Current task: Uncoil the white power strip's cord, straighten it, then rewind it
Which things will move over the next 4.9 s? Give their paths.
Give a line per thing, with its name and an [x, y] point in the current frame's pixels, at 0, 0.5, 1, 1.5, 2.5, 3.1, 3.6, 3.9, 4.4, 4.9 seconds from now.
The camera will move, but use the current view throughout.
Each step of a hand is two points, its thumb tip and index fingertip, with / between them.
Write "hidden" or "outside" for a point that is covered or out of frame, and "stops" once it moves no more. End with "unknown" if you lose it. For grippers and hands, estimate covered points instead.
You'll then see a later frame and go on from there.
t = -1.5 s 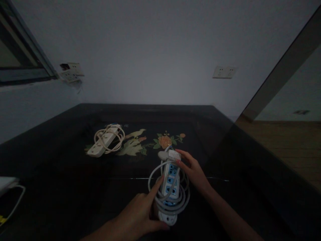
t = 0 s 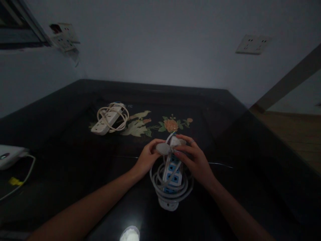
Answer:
white power strip with blue sockets and cord: [173, 171] [173, 169] [171, 167] [167, 160] [168, 165] [170, 165] [170, 169] [176, 170] [169, 168] [171, 163]
left hand: [167, 152]/[166, 144] [166, 147]/[164, 143] [168, 149]/[161, 132] [164, 144]/[157, 133] [167, 147]/[165, 143] [168, 148]/[163, 142] [166, 153]/[166, 146] [165, 153]/[171, 152] [163, 143]/[167, 149] [161, 142]/[166, 145]
right hand: [175, 153]/[172, 151] [189, 146]/[188, 145] [193, 145]/[192, 143] [199, 143]/[196, 140] [190, 157]/[196, 167] [184, 161]/[185, 164] [178, 163]/[178, 156] [183, 156]/[189, 152] [187, 157]/[179, 146] [183, 153]/[189, 155]

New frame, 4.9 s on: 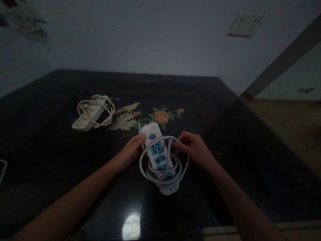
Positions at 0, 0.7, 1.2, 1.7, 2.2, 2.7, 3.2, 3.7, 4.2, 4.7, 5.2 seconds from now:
white power strip with blue sockets and cord: [159, 155] [160, 153] [164, 158] [168, 159] [207, 144] [196, 148] [188, 151] stops
left hand: [147, 135]/[154, 138] [143, 129]/[146, 133] [148, 134]/[153, 132] [137, 126]/[146, 124] [139, 136]/[140, 125] [142, 141]/[146, 131] [144, 138]/[145, 132] [146, 145]/[150, 136] [139, 136]/[141, 127] [126, 126]/[126, 126] [138, 151]/[144, 136]
right hand: [172, 144]/[178, 146] [175, 144]/[174, 137] [154, 138]/[156, 131] [155, 137]/[159, 126] [217, 120]/[209, 124] [211, 123]/[208, 126] [194, 128]/[198, 127] [190, 131]/[194, 127] [190, 135]/[191, 129] [203, 177]/[192, 166] [193, 157]/[193, 165]

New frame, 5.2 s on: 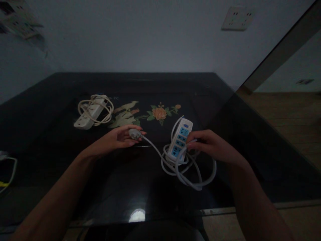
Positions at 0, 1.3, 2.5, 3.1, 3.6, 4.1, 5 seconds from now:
white power strip with blue sockets and cord: [180, 140] [185, 141] [181, 142] [180, 144] [182, 142] [186, 145] [189, 140]
left hand: [136, 143]/[141, 130] [178, 176]/[193, 152] unknown
right hand: [185, 144]/[186, 151] [180, 141]/[183, 142] [180, 135]/[181, 140] [196, 136]/[192, 131] [219, 159]/[215, 161] [223, 167]/[209, 157] [302, 58]/[300, 55]

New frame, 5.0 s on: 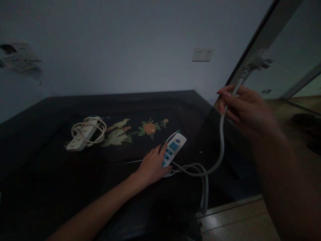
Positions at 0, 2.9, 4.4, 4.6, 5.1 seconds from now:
white power strip with blue sockets and cord: [171, 150] [140, 140] [117, 126] [108, 123] [110, 129]
left hand: [170, 166]/[167, 144] [136, 150]/[135, 139] [95, 146]/[115, 139] [84, 144]/[107, 136] [69, 151]/[104, 145]
right hand: [221, 94]/[219, 93] [211, 119]/[209, 123] [153, 126]/[151, 126] [159, 119]/[155, 118] [165, 111]/[163, 109]

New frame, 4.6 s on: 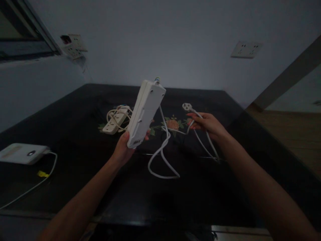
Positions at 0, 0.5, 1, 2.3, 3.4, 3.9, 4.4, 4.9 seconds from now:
white power strip with blue sockets and cord: [145, 114] [146, 120] [185, 200] [174, 176] stops
left hand: [128, 131]/[144, 126] [121, 135]/[143, 135] [158, 206]/[173, 183] [159, 187]/[168, 167] unknown
right hand: [191, 118]/[187, 116] [198, 110]/[197, 107] [212, 89]/[212, 83] [203, 124]/[201, 127] [197, 152]/[192, 150] [194, 154]/[189, 150] [195, 154]/[189, 146] [197, 150]/[194, 141]

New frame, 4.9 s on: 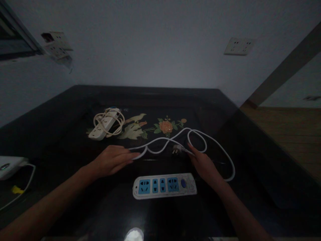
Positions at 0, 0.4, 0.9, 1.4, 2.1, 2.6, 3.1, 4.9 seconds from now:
white power strip with blue sockets and cord: [165, 186] [165, 186] [165, 185] [164, 186] [145, 153] [110, 67] hidden hidden
left hand: [129, 157]/[138, 153] [124, 164]/[135, 165] [133, 155]/[130, 144] [136, 148]/[141, 141] [150, 146]/[151, 130] [123, 42]/[132, 46] unknown
right hand: [190, 154]/[187, 144] [188, 154]/[184, 148] [188, 154]/[185, 147] [188, 154]/[184, 147] [207, 142]/[202, 141] [186, 169]/[185, 173] [181, 143]/[174, 134] [157, 168]/[156, 171]

